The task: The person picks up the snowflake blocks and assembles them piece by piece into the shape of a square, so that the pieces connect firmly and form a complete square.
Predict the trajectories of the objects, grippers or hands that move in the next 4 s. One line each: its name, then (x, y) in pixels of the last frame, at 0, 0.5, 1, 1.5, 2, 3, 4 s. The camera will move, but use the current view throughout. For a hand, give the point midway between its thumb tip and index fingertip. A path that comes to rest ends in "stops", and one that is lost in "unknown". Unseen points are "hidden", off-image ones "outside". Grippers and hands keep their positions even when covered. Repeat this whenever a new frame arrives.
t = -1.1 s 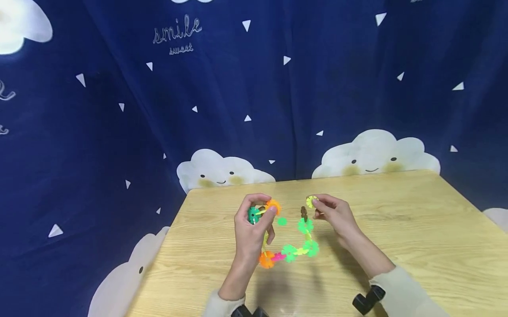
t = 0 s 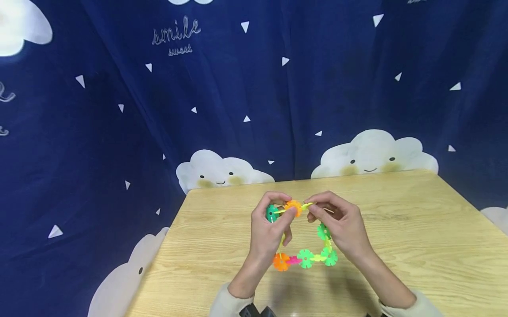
multicolored snowflake block frame: (293, 261) (292, 262) (293, 263) (297, 266) (307, 271) (275, 256) (247, 241)
yellow snowflake block: (306, 206) (307, 207) (308, 211) (309, 213) (308, 212) (259, 204) (219, 197)
left hand: (295, 204) (296, 206) (297, 209) (300, 211) (298, 213) (260, 205) (220, 199)
right hand: (311, 206) (313, 209) (311, 212) (313, 214) (310, 213) (305, 196) (282, 221)

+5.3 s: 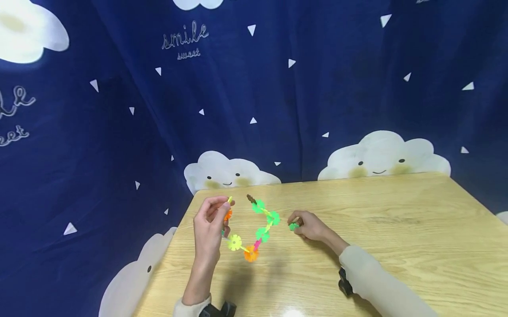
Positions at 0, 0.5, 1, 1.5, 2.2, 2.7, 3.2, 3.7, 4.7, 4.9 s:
multicolored snowflake block frame: (257, 245) (266, 248) (290, 253) (316, 264) (318, 265) (318, 266) (314, 267) (314, 270) (328, 262) (331, 255)
yellow snowflake block: (229, 200) (240, 201) (267, 201) (302, 207) (309, 212) (311, 216) (310, 218) (309, 221) (298, 220) (294, 216)
green snowflake block: (294, 226) (306, 230) (317, 213) (326, 193) (324, 205) (323, 208) (320, 212) (317, 215) (301, 211) (296, 206)
left hand: (231, 202) (242, 203) (268, 202) (302, 208) (310, 212) (314, 216) (312, 217) (307, 219) (303, 210) (298, 206)
right hand: (294, 228) (306, 230) (318, 212) (328, 193) (325, 208) (325, 210) (322, 216) (318, 217) (330, 204) (328, 209)

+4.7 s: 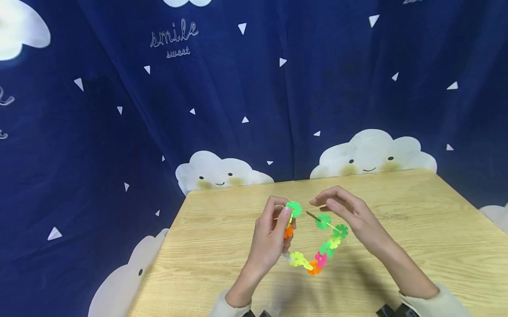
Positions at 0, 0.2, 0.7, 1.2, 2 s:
multicolored snowflake block frame: (321, 260) (324, 252) (326, 254) (328, 256) (334, 262)
right hand: (322, 202) (320, 207) (314, 216) (314, 219) (313, 225)

